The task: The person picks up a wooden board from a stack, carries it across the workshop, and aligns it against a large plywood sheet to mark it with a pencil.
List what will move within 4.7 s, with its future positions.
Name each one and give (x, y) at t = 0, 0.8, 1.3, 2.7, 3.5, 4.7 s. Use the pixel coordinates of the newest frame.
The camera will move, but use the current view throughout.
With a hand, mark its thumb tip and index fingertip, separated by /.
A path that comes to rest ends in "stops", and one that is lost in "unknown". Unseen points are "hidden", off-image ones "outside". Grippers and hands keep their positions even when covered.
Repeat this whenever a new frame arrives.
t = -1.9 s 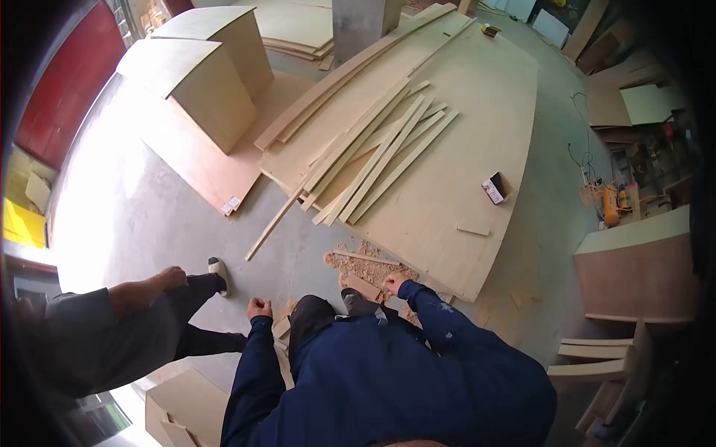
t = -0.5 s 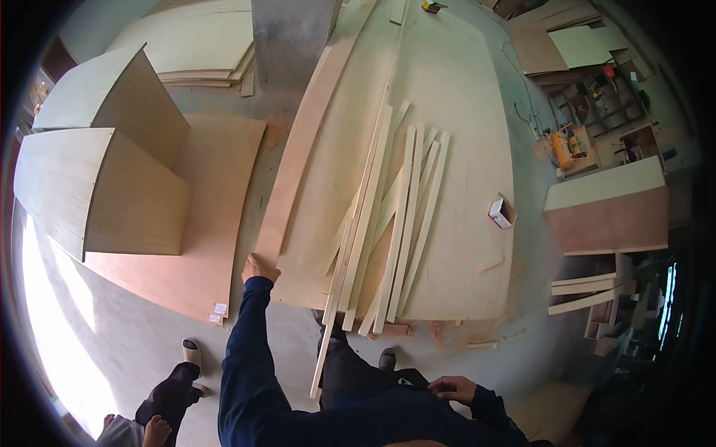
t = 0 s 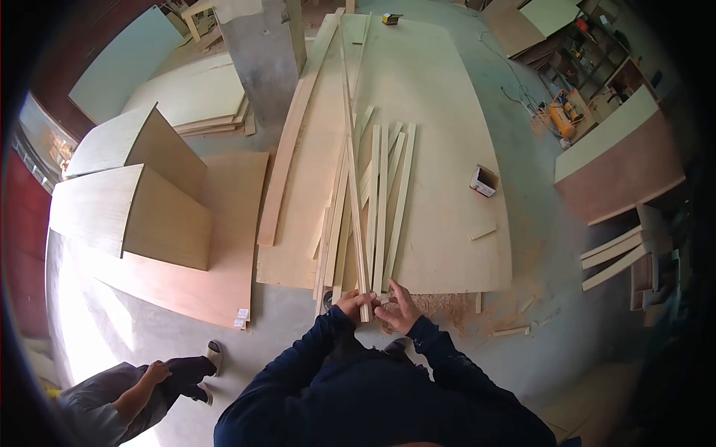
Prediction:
long narrow plywood board: (351, 168) (446, 196) (419, 216) (358, 220) (353, 207) (492, 304)
left hand: (371, 294)/(375, 296) (440, 281)/(454, 307) (409, 298)/(435, 285) (375, 299)/(385, 299) (369, 300)/(376, 308) (433, 344)/(424, 350)
right hand: (379, 310)/(392, 280) (460, 310)/(439, 283) (435, 308)/(430, 279) (367, 347)/(380, 308) (390, 328)/(396, 300) (427, 363)/(443, 342)

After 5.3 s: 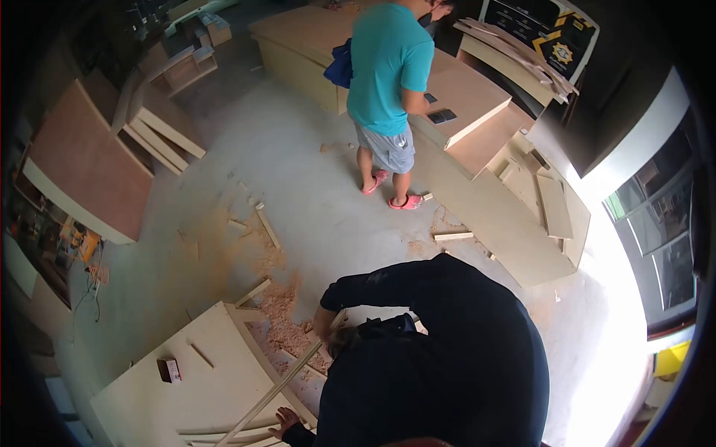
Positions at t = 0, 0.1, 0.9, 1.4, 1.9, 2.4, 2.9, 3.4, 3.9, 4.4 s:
long narrow plywood board: (268, 397) (273, 391) (265, 396) (200, 353) (162, 209) (205, 94) (221, 51) (221, 38) (220, 33) (217, 25)
left hand: (263, 428)/(274, 412) (258, 429)/(268, 412) (254, 398)/(260, 387) (238, 335)/(251, 319) (223, 191)/(239, 182) (227, 102)/(243, 100) (233, 62)/(246, 70) (233, 44)/(235, 49) (226, 32)/(231, 36) (221, 20)/(225, 25)
right hand: (333, 343)/(330, 334) (342, 334)/(339, 324) (373, 296)/(370, 289) (391, 255)/(384, 253) (367, 224)/(362, 218) (337, 175)/(343, 175) (305, 126)/(311, 127) (269, 83)/(276, 82) (253, 66)/(260, 64) (246, 43)/(253, 40)

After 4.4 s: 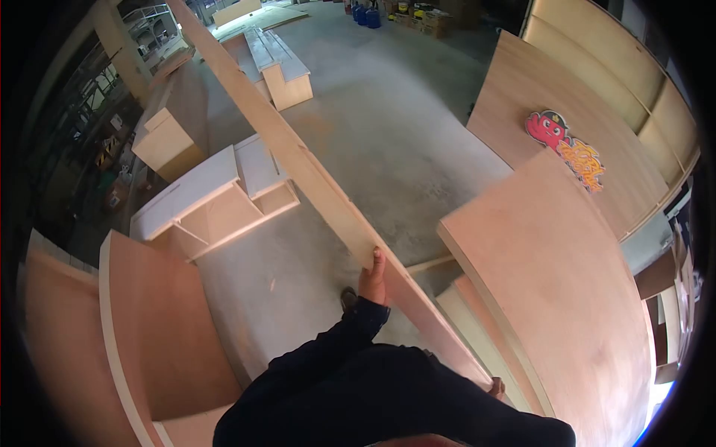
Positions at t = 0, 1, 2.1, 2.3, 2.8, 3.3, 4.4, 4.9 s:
long narrow plywood board: (324, 196) (315, 49) (315, 27) (313, 25) (314, 15) (306, 12) (289, 4) (282, 2)
left hand: (373, 255)/(379, 252) (324, 47)/(332, 57) (328, 25)/(332, 32) (326, 22)/(329, 29) (324, 10)/(327, 14) (318, 5)/(320, 10) (298, 0)/(299, 3) outside/(291, 2)
right hand: (473, 389)/(491, 384) (405, 108)/(422, 107) (371, 47)/(381, 45) (364, 38)/(373, 36) (356, 28)/(363, 27) (345, 20)/(351, 19) (318, 4)/(322, 4) (306, 3)/(311, 2)

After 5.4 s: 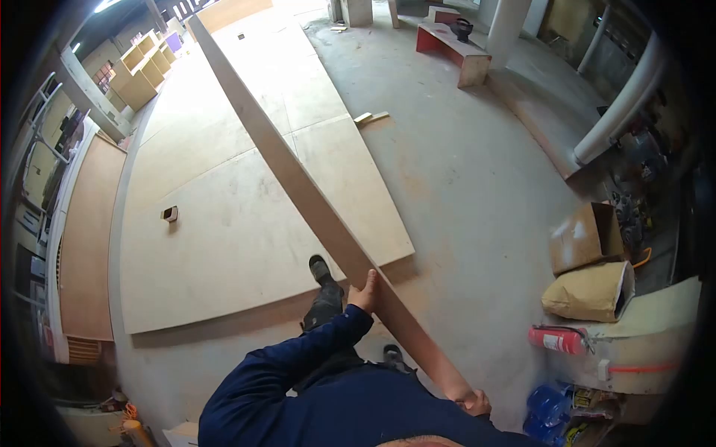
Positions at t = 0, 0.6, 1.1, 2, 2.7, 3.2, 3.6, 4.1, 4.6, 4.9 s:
long narrow plywood board: (324, 223) (307, 106) (307, 64) (302, 32) (297, 25) (303, 43) (306, 55) stops
left hand: (373, 271)/(370, 271) (334, 132)/(339, 146) (321, 67)/(323, 78) (305, 36)/(306, 45) (303, 30)/(296, 38) (306, 44)/(298, 50) (309, 57)/(301, 60) (306, 64)/(315, 62) stops
right hand: (455, 402)/(477, 393) (415, 303)/(442, 291) (368, 163)/(387, 158) (319, 58)/(331, 57) (303, 35)/(311, 34) (306, 54)/(313, 55) (309, 66)/(316, 63) (313, 72)/(320, 70) stops

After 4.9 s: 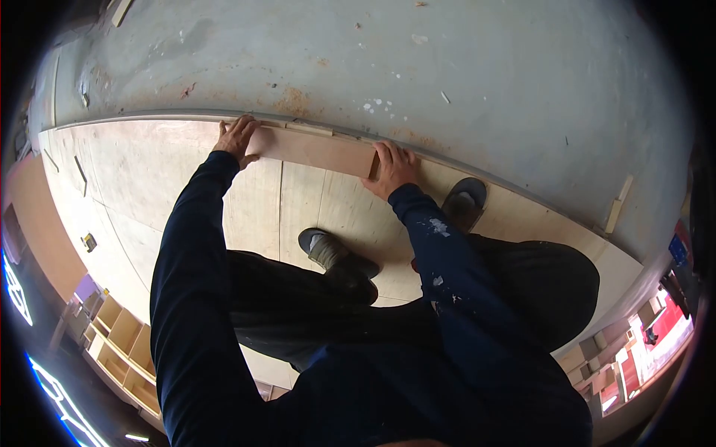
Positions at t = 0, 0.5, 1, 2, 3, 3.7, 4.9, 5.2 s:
left hand: (251, 157)/(257, 120) (238, 152)/(246, 117) (238, 150)/(246, 116) (242, 147)/(249, 116) (242, 152)/(249, 116) (236, 154)/(249, 115) (285, 145)/(282, 122) (285, 144)/(283, 123)

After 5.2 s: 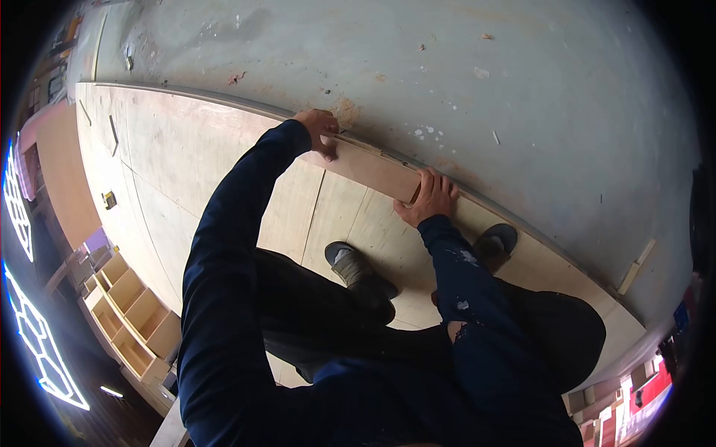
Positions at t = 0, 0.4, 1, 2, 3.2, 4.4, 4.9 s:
long narrow plywood board: (252, 123) (253, 123) (254, 126) (148, 109) stops
left hand: (331, 156)/(332, 133) (330, 157)/(332, 133) (330, 164)/(341, 109) (318, 313)/(329, 305) (463, 91)/(497, 108) (471, 156)/(488, 165) (464, 159)/(480, 168)
right hand: (402, 199)/(422, 169) (401, 200)/(422, 169) (396, 200)/(420, 163) (680, 307)/(681, 290) unknown

